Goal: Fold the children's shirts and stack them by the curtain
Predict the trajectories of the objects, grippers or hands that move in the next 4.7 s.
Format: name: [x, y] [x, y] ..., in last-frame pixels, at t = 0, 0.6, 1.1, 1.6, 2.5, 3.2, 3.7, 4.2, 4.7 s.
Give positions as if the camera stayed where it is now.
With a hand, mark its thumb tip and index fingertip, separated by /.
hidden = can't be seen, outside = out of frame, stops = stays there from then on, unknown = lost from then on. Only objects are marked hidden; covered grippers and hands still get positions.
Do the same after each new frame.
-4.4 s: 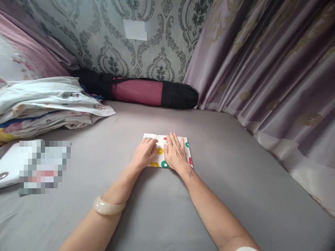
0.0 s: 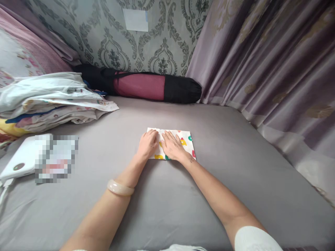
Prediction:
white children's shirt with colorful letter print: [169, 144] [169, 144] [169, 144] [169, 144] [169, 144] [168, 145] [169, 145] [169, 144] [173, 134]
left hand: [154, 138]/[160, 135] [156, 137]/[160, 136] [165, 144]/[167, 138] [163, 141]/[165, 137] [159, 133]/[159, 135] [158, 133]/[157, 131] [157, 133]/[158, 130] [156, 129]/[157, 129] [160, 117]/[159, 118]
right hand: [162, 141]/[162, 134] [160, 146]/[161, 136] [167, 145]/[169, 136] [172, 143]/[173, 135] [181, 136]/[179, 136] [182, 132]/[179, 132] [182, 134]/[180, 132] [185, 132]/[182, 131] [193, 121]/[189, 121]

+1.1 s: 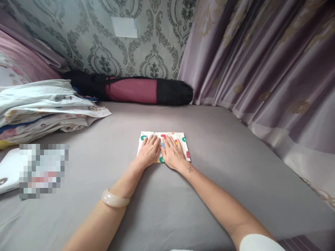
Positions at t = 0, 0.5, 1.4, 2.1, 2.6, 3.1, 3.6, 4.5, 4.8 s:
white children's shirt with colorful letter print: [163, 147] [163, 147] [163, 147] [163, 147] [163, 147] [163, 146] [165, 136] [165, 137] [164, 140]
left hand: [159, 146]/[161, 141] [157, 144]/[159, 140] [153, 136]/[153, 138] [152, 136]/[151, 134] [151, 136]/[152, 133] [149, 132]/[150, 132] [152, 120]/[152, 121] [141, 142]/[151, 140] [139, 152]/[150, 149]
right hand: [161, 147]/[163, 138] [166, 145]/[167, 137] [174, 137]/[173, 138] [176, 134]/[173, 134] [176, 135]/[174, 134] [179, 133]/[176, 132] [184, 123]/[181, 123] [185, 145]/[177, 145] [185, 152]/[177, 153]

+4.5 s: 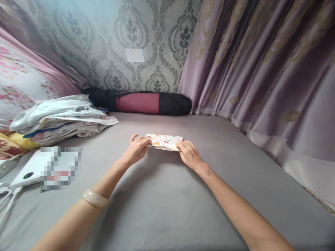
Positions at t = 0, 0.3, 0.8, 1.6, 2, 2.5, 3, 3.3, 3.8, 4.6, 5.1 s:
left hand: [144, 146]/[152, 145] [141, 156]/[151, 153] [154, 148]/[153, 152] [164, 142]/[165, 138] [164, 141]/[165, 137] [163, 140]/[162, 136] [158, 140]/[154, 135] [157, 140]/[152, 135] [161, 144]/[154, 138] [155, 149]/[155, 145] [145, 144]/[147, 144]
right hand: [183, 150]/[176, 150] [183, 157]/[175, 158] [177, 152]/[172, 153] [166, 144]/[166, 137] [166, 143]/[165, 137] [169, 142]/[170, 136] [172, 142]/[177, 137] [174, 144]/[181, 139] [170, 146]/[176, 140] [158, 148]/[161, 141] [152, 143]/[157, 136]

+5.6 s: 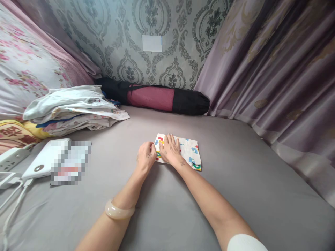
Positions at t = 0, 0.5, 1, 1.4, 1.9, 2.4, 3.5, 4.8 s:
left hand: [153, 145]/[155, 146] [150, 144]/[153, 144] [147, 143]/[150, 143] [146, 143]/[149, 142] [157, 150]/[160, 142] [157, 152]/[162, 145] [168, 156]/[167, 148] [168, 157]/[167, 148]
right hand: [161, 143]/[166, 136] [160, 143]/[165, 136] [155, 142]/[159, 135] [150, 147]/[155, 139] [161, 143]/[162, 136] [162, 144]/[163, 137] [176, 145]/[180, 139] [182, 147]/[186, 141]

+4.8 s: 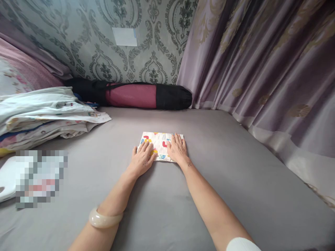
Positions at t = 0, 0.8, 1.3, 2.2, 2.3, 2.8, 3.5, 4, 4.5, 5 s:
white children's shirt with colorful letter print: [163, 147] [163, 147] [163, 147] [163, 147] [163, 147] [163, 147] [177, 144] [220, 143] [253, 148] [256, 148]
left hand: [155, 153]/[154, 145] [154, 152]/[154, 145] [157, 154]/[157, 147] [140, 144]/[140, 146] [141, 144]/[140, 146] [142, 144]/[142, 145] [161, 136]/[158, 137] [208, 142]/[206, 143] [233, 147]/[233, 148] [236, 147]/[236, 149]

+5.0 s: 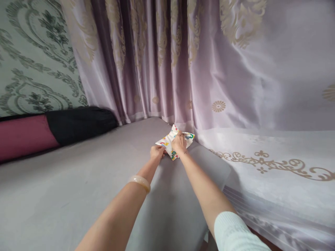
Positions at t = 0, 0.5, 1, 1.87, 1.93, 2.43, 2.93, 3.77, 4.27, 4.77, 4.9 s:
left hand: [165, 147]/[166, 149] [163, 153]/[164, 151] [162, 156]/[164, 153] [159, 155]/[161, 153] [159, 155]/[161, 153] [140, 173]/[143, 171] [85, 204]/[90, 203] unknown
right hand: [176, 140]/[178, 133] [178, 142]/[181, 135] [177, 140]/[180, 136] [163, 146]/[165, 141] stops

